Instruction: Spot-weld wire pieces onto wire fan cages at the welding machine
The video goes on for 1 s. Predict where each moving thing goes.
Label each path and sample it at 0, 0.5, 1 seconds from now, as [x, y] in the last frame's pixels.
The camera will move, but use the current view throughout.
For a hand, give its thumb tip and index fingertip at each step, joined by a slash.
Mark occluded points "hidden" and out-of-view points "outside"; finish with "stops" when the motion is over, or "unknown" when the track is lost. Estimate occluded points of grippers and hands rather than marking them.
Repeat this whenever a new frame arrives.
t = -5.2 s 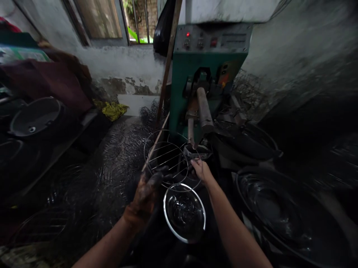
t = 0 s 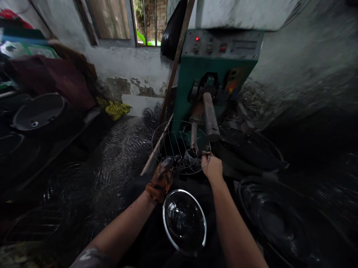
right hand: [205, 154]/[205, 157] [200, 164]/[199, 165] [203, 164]/[202, 168]

